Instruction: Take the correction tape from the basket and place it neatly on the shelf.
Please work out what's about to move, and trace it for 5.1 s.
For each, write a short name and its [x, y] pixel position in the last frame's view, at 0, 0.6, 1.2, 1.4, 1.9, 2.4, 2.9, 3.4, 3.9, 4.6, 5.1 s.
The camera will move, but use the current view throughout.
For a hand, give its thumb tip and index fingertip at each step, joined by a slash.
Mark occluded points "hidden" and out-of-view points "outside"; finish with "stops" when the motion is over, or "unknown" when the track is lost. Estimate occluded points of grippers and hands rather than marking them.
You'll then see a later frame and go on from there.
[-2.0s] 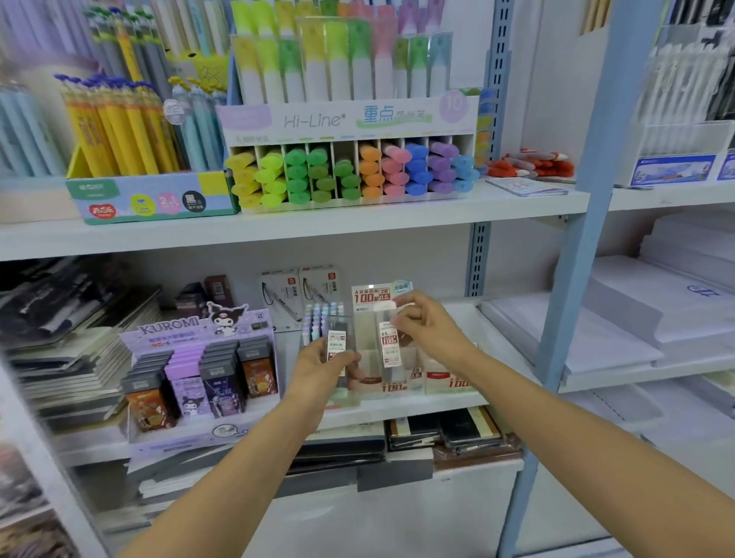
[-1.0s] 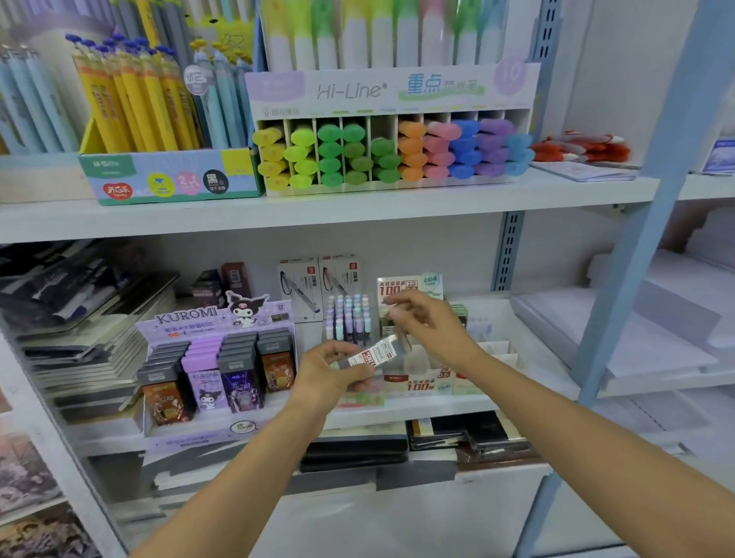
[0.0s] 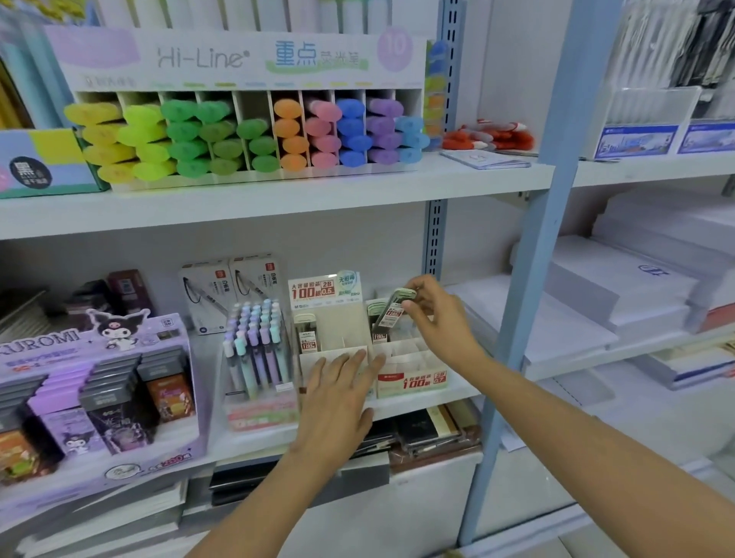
slim grey case with green cap: [393, 311] [380, 328] stops
left hand: [373, 399]/[381, 346] [366, 402]/[380, 351] [315, 538]/[325, 521] outside outside outside outside outside outside outside outside
right hand: [402, 302]/[403, 293] [394, 314]/[385, 291] [331, 476]/[323, 473] outside outside outside outside outside outside outside outside

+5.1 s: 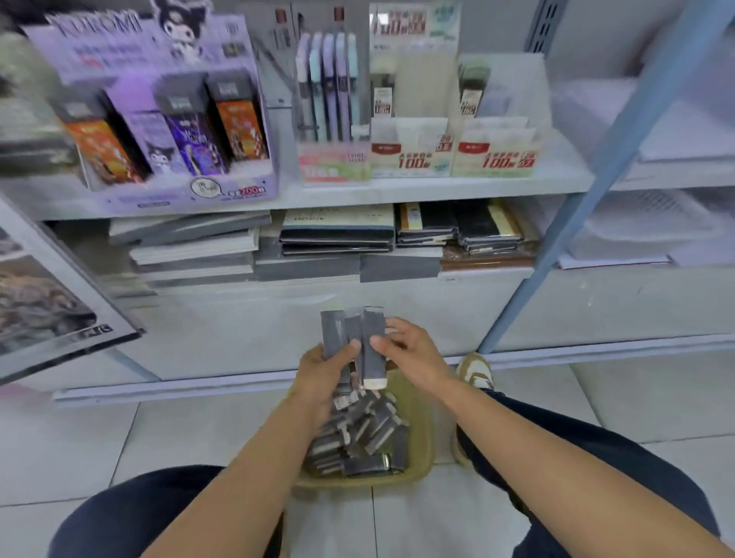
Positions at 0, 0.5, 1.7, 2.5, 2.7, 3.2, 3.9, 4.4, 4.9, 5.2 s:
slim grey case with white cap: [374, 346] [401, 262] [405, 61] [418, 89] [412, 104] stops
slim dark case with grey cap: [354, 336] [347, 264] [334, 113] [350, 119] [359, 117] [422, 86] [447, 115] [442, 119] [456, 106] [469, 107]
bunch of green-capped grey cases: [333, 342] [309, 259] [299, 98] [314, 102] [325, 100] [375, 95] [419, 123] [414, 137] [399, 122] [402, 118]
left hand: [359, 341]/[358, 343] [344, 255]/[335, 263] [329, 97]/[324, 88] [345, 99]/[340, 94] [353, 94]/[344, 87] [410, 92]/[403, 86] [436, 110]/[444, 112] [446, 135]/[433, 123] [419, 122]/[410, 117] [419, 119]/[415, 112]
right hand: [372, 339]/[369, 332] [401, 241]/[384, 251] [413, 42]/[409, 27] [423, 70]/[419, 55] [426, 85]/[419, 78] [441, 25]/[431, 34] [430, 32]/[439, 65] [426, 84]/[421, 79] [467, 100]/[453, 62] [481, 71]/[462, 57]

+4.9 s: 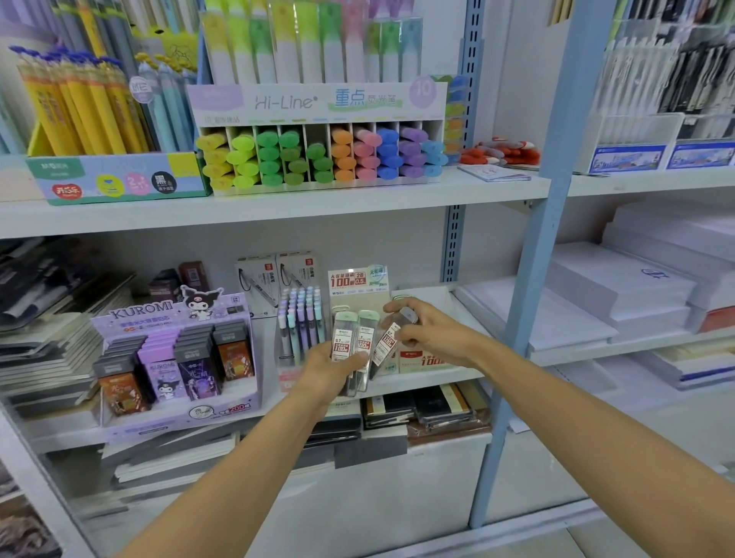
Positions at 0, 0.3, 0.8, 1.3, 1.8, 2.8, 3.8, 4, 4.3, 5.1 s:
slim dark case with grey cap: [389, 338] [397, 342] [401, 353] [438, 288] [424, 299] hidden [417, 302] [417, 302] hidden hidden
bunch of green-capped grey cases: [353, 345] [355, 342] [370, 346] [369, 330] [370, 330] [443, 298] [428, 304] [429, 308] [420, 312] [420, 312]
left hand: [365, 352]/[360, 344] [365, 350]/[362, 342] [389, 354]/[390, 351] [385, 333]/[383, 335] [379, 334]/[383, 326] [414, 349]/[418, 318] [406, 374]/[418, 329] [404, 370]/[417, 328] [402, 372]/[416, 329] outside
right hand: [395, 337]/[383, 313] [400, 322]/[387, 314] [399, 329]/[388, 324] [446, 275]/[444, 271] [429, 287]/[427, 283] [456, 279]/[453, 275] [433, 293]/[428, 285] [433, 300]/[427, 285] [425, 309]/[419, 285] [338, 537]/[331, 534]

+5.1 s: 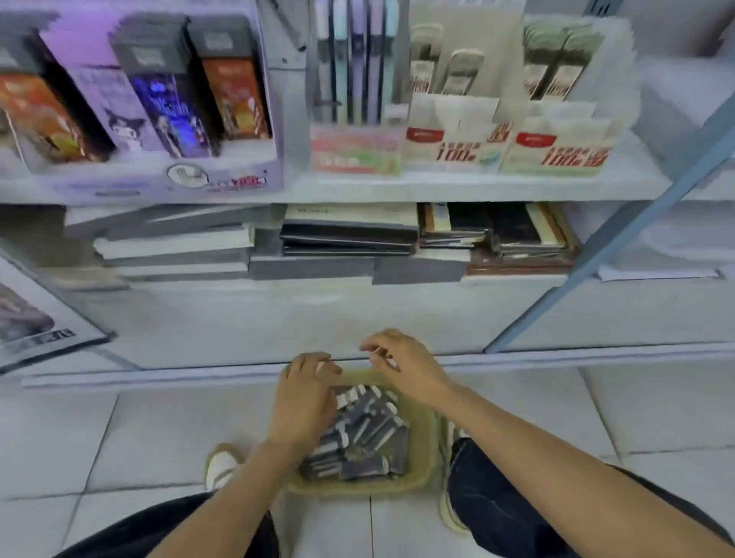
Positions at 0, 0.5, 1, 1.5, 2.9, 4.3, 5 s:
pair of white-capped grey cases: hidden [340, 400] [340, 400] [340, 400] [343, 408] [379, 395] [391, 356]
pair of green-capped grey cases: hidden hidden hidden hidden [294, 457] [330, 416] [313, 392]
left hand: [330, 395]/[337, 372] [292, 488]/[293, 449] [291, 491]/[294, 453] [293, 491]/[298, 459] [302, 469]/[305, 463] [355, 436]/[348, 441] [341, 388]/[341, 403]
right hand: [372, 352]/[362, 347] [344, 443]/[354, 430] [362, 477]/[361, 454] [372, 483]/[371, 475] [349, 416]/[347, 387] [378, 365]/[389, 366] [423, 366]/[415, 355]

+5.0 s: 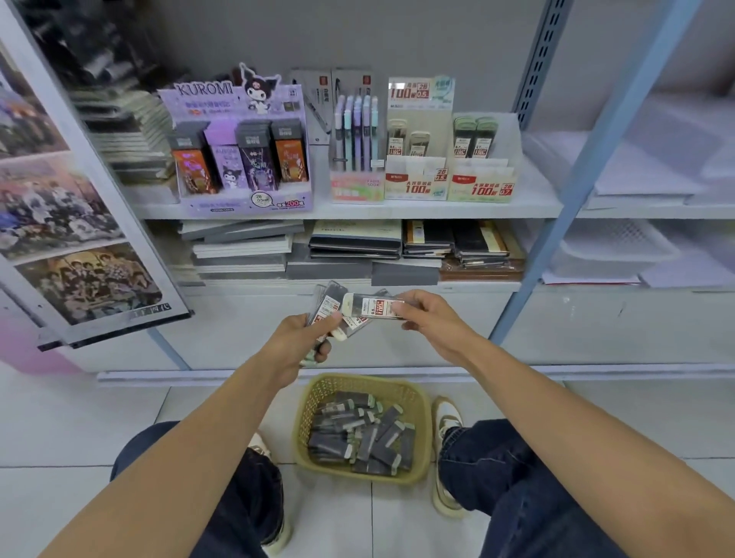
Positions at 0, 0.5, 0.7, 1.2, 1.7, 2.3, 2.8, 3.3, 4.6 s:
pair of white-capped grey cases: [374, 306] [377, 267] [361, 272] [382, 251] [441, 117] [424, 124] [418, 139] stops
pair of green-capped grey cases: [325, 316] [315, 285] [319, 269] [353, 220] [351, 153] [364, 153] [367, 153] [397, 148] [454, 160]
left hand: [341, 313]/[342, 326] [343, 280]/[337, 283] [358, 268]/[343, 272] [379, 236]/[369, 233] [362, 152]/[370, 155] [372, 150]/[378, 150] [378, 148]/[377, 142] [404, 158]/[404, 154] [440, 128]/[440, 129]
right hand: [393, 308]/[389, 304] [394, 276]/[393, 271] [374, 281]/[378, 277] [375, 218]/[372, 211] [450, 82]/[449, 81] [433, 103]/[428, 95] [427, 114]/[422, 107] [418, 123]/[416, 107] [465, 148]/[468, 138]

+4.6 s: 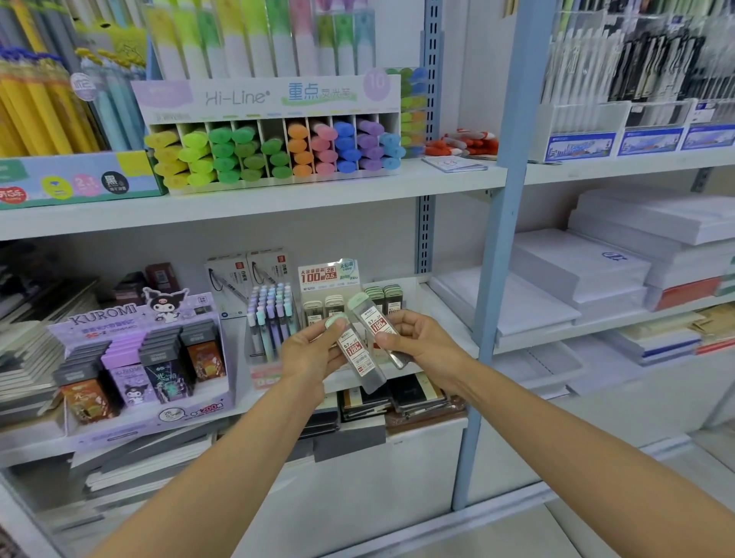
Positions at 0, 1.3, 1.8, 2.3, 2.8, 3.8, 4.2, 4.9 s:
pair of green-capped grey cases: [367, 343] [414, 322] [416, 292] [412, 302] stops
left hand: [347, 320]/[347, 318] [402, 345]/[391, 312] [385, 374]/[390, 323] [379, 373]/[390, 324] [288, 527]/[300, 509] outside outside outside
right hand: [373, 338]/[375, 323] [423, 299]/[420, 296] [420, 278]/[422, 273] [412, 296]/[411, 281] [325, 469]/[314, 470] outside outside outside

